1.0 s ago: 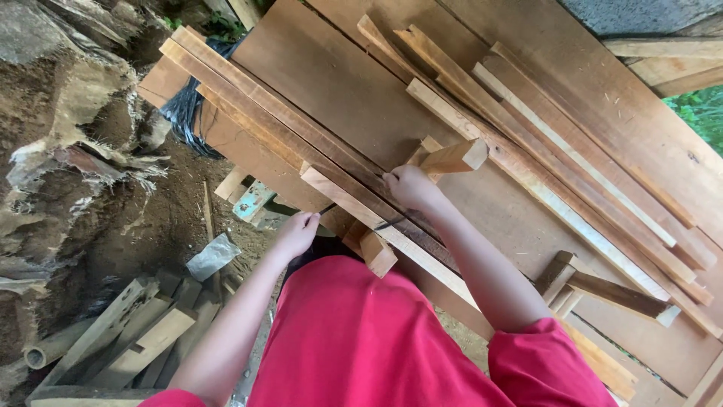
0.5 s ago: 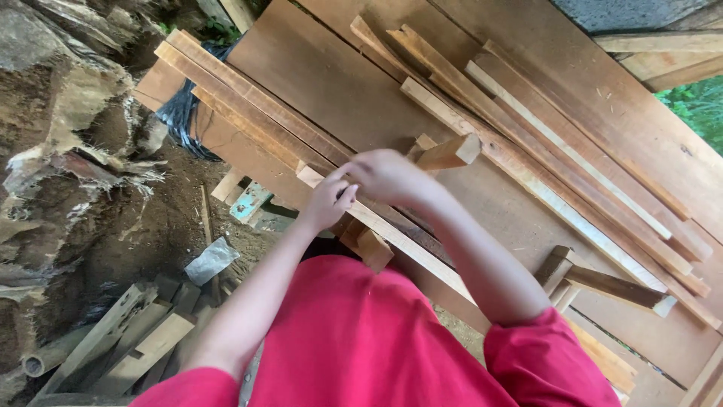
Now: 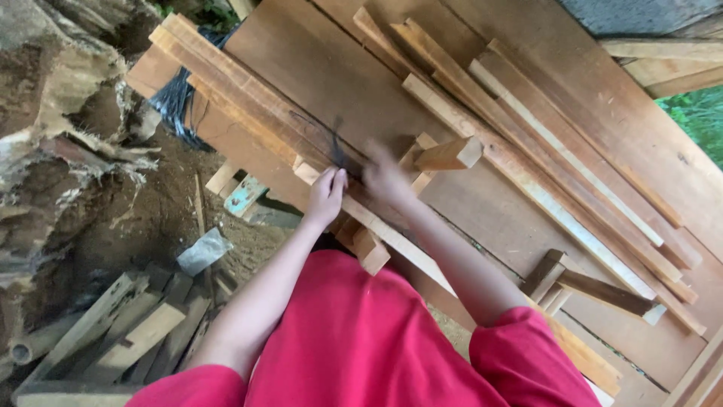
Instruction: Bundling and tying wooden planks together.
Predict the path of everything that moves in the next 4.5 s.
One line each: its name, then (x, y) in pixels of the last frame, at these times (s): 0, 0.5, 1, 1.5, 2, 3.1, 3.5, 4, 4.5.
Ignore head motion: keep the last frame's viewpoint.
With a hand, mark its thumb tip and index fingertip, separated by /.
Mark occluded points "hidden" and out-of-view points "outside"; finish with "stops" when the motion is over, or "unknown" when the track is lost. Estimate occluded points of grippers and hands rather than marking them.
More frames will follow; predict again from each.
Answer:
black plastic tying strip: (340, 158) (376, 157) (315, 154) (324, 168) (326, 170) (336, 170) (338, 168) (338, 163) (338, 169)
left hand: (342, 171)/(344, 189) (312, 201)/(309, 215) (338, 177)/(324, 191) (316, 133)/(299, 120) (330, 171)/(332, 178) (348, 171)/(347, 167) (345, 172)/(343, 171) (351, 170)/(349, 168) (350, 167)/(349, 164)
right hand: (369, 171)/(368, 145) (381, 151)/(374, 153) (334, 191)/(335, 196) (334, 182)/(340, 195) (336, 177)/(341, 195) (355, 159)/(352, 169) (353, 157)/(351, 165) (355, 169)/(349, 159) (358, 180)/(356, 181)

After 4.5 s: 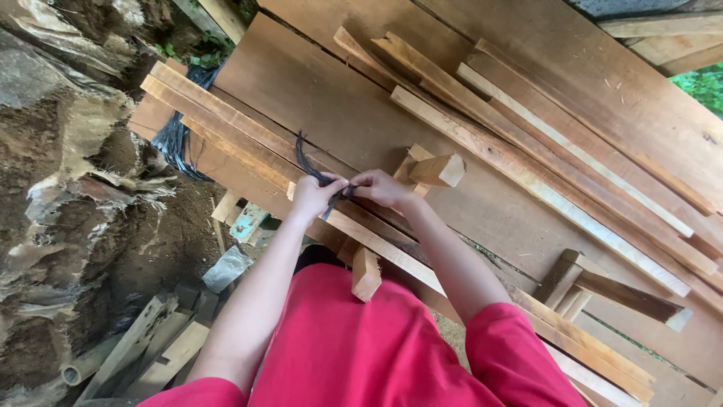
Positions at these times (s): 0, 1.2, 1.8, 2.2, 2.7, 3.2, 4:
black plastic tying strip: (333, 187) (333, 194) (350, 168) (353, 182) (348, 169) (353, 184) (354, 173)
left hand: (344, 183)/(344, 180) (340, 207)/(333, 190) (344, 160)/(349, 180) (358, 200)/(353, 209) (350, 182)/(351, 197) (359, 205)/(350, 214) (355, 185)/(354, 201)
right hand: (354, 195)/(352, 197) (351, 174)/(354, 173) (358, 168)/(357, 174) (357, 166)/(358, 170) (353, 164)/(353, 173) (353, 166)/(353, 172) (354, 172)/(356, 174)

